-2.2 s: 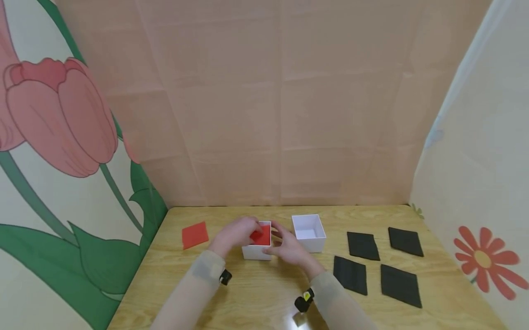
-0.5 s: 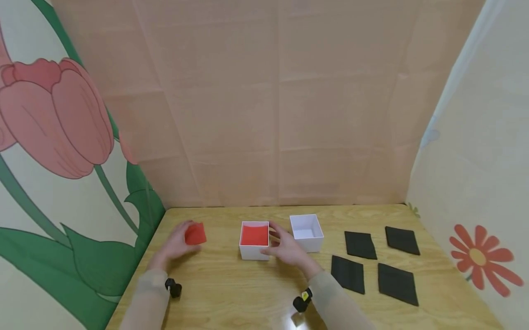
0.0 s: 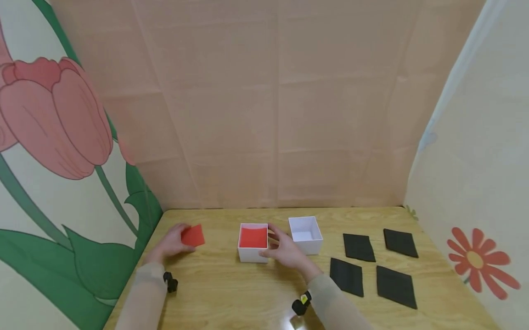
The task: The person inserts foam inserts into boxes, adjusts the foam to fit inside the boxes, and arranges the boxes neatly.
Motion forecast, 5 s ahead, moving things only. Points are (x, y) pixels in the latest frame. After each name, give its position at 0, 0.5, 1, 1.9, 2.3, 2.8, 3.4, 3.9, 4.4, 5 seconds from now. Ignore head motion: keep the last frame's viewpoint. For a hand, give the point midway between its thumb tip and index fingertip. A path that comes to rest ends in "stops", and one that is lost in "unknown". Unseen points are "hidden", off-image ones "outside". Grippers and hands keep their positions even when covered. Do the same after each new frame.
red foam square: (193, 237) (194, 237) (196, 238) (198, 239) (208, 238) (222, 233) (240, 232) (250, 233) stops
left hand: (203, 237) (202, 239) (203, 239) (205, 241) (217, 239) (231, 234) (248, 234) (259, 234) stops

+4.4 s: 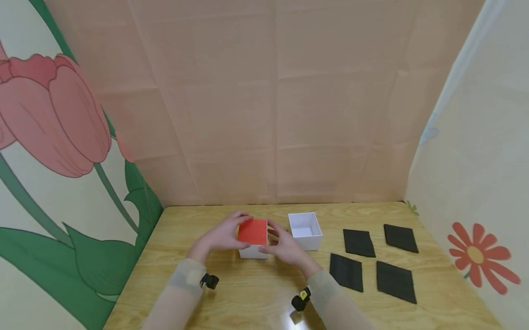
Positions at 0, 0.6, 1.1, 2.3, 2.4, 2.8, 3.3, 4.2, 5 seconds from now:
left hand: (262, 231) (261, 231) (259, 229) (280, 233) (280, 233) (277, 233) (276, 234) (275, 237) (268, 238)

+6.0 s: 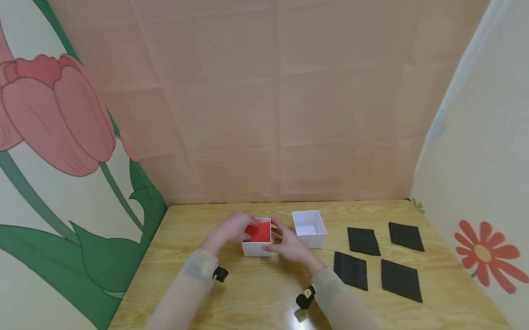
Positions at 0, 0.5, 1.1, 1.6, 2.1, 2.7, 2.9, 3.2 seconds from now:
left hand: (265, 234) (274, 218) (312, 228) stops
right hand: (276, 232) (280, 235) (342, 253) (356, 266) stops

